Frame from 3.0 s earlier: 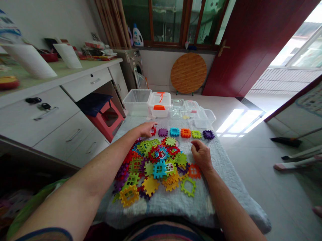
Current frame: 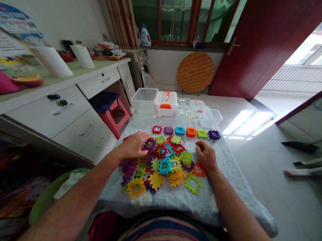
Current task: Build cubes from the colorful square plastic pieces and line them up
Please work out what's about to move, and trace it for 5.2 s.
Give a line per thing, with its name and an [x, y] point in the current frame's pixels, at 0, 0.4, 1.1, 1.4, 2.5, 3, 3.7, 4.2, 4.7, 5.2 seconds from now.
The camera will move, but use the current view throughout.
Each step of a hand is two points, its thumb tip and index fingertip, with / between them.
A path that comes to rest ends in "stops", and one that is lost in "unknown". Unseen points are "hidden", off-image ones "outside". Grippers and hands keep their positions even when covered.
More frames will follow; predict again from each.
purple square piece: [149, 144] [169, 128] stops
red square lattice piece: hidden hidden hidden hidden hidden [129, 139] [127, 132] [137, 127] stops
red square frame piece: hidden hidden hidden hidden [139, 137] [139, 137] [139, 137] [139, 137] [139, 135] [135, 124]
left hand: [147, 150]/[155, 140] [166, 132]/[167, 126] [169, 135]/[169, 129] [166, 132]/[168, 122] [151, 152]/[155, 150] [126, 136]/[129, 133] [125, 134]/[130, 133] [136, 129]/[140, 123] [141, 140]/[141, 133] [137, 132]/[138, 124]

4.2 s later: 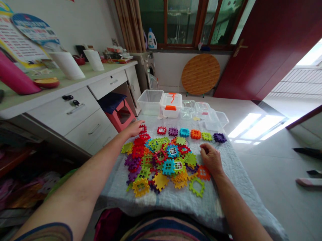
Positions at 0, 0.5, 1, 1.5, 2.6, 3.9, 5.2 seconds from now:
red square lattice piece: [142, 128] [143, 129] [143, 129] [143, 130] [163, 130] hidden hidden
red square frame piece: [144, 137] [144, 136] [140, 125] [142, 127] [162, 127] [162, 130] [162, 130]
solid red square piece: hidden hidden hidden hidden hidden [143, 140] [143, 132]
left hand: [142, 130]/[145, 124] [146, 141]/[146, 134] [142, 133]/[143, 125] [141, 133]/[143, 129] [158, 134]/[161, 129] [138, 139]/[142, 134] [137, 138]/[140, 137]

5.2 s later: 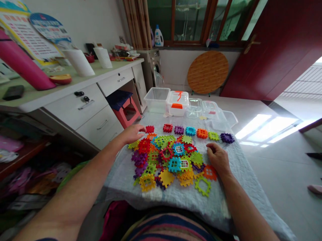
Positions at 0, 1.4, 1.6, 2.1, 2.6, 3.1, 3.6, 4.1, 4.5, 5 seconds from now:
solid red square piece: [149, 129] [149, 128] [149, 128] [164, 122] [168, 125] stops
solid lime green square piece: [133, 144] [133, 144] [133, 144] [133, 144] [133, 144] [133, 144] [136, 141] [134, 140] [150, 124] [156, 126]
left hand: [143, 135]/[146, 134] [147, 133]/[151, 127] [147, 133]/[151, 128] [161, 128]/[166, 123] [165, 130]/[169, 126] [156, 124]/[159, 115] [137, 146]/[142, 138] [133, 142]/[138, 138] [148, 125]/[153, 122] [155, 127]/[159, 122]

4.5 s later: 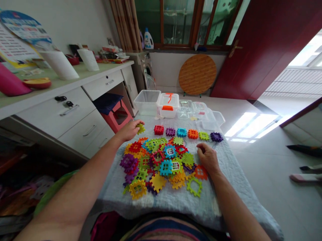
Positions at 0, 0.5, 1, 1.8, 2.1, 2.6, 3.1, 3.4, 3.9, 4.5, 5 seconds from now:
solid lime green square piece: [140, 128] [147, 129] [165, 137] [206, 131] [204, 135] stops
yellow square window piece: [138, 189] [138, 189] [138, 189] [138, 189] [138, 189] [138, 189] [138, 185] [139, 187] [139, 185] [139, 169] [143, 153]
left hand: [139, 129]/[144, 125] [145, 130]/[149, 124] [165, 136]/[164, 131] [133, 181]/[138, 155] [132, 174]/[131, 154] [131, 195]/[130, 161] [139, 190]/[137, 162] [137, 184]/[136, 176] [136, 182]/[137, 180] [135, 167]/[133, 166] [134, 145]/[138, 144]
right hand: [199, 149]/[196, 148] [199, 149]/[196, 148] [180, 148]/[182, 133] [204, 136]/[203, 127] [205, 140]/[203, 131] [204, 141]/[201, 130] [190, 147]/[189, 143] [191, 148]/[189, 146] [195, 147]/[192, 145] stops

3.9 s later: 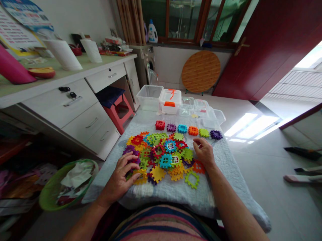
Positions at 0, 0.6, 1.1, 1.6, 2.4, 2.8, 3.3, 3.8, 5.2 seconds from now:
yellow square window piece: [140, 175] [141, 160] [144, 147] [143, 146] [133, 137] [143, 143] stops
left hand: [138, 172]/[138, 171] [137, 158]/[135, 158] [137, 138]/[140, 138] [145, 150]/[147, 146] [131, 134]/[134, 130] [135, 134]/[139, 130] [131, 141]/[131, 135] [134, 140]/[135, 134] [147, 148]/[149, 137]

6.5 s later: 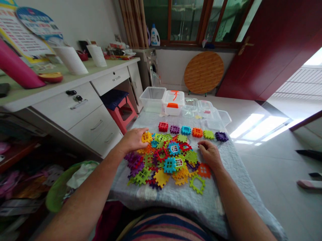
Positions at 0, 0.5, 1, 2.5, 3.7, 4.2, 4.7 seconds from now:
yellow square window piece: [147, 137] [152, 126] stops
lime green square frame piece: hidden hidden hidden [151, 148] [151, 148] [154, 146] [146, 128]
left hand: [147, 143]/[151, 131] [150, 131]/[155, 125] [150, 131]/[154, 126] [140, 138]/[145, 135] [154, 154]/[155, 146] [154, 154]/[159, 141] [147, 134]/[149, 125]

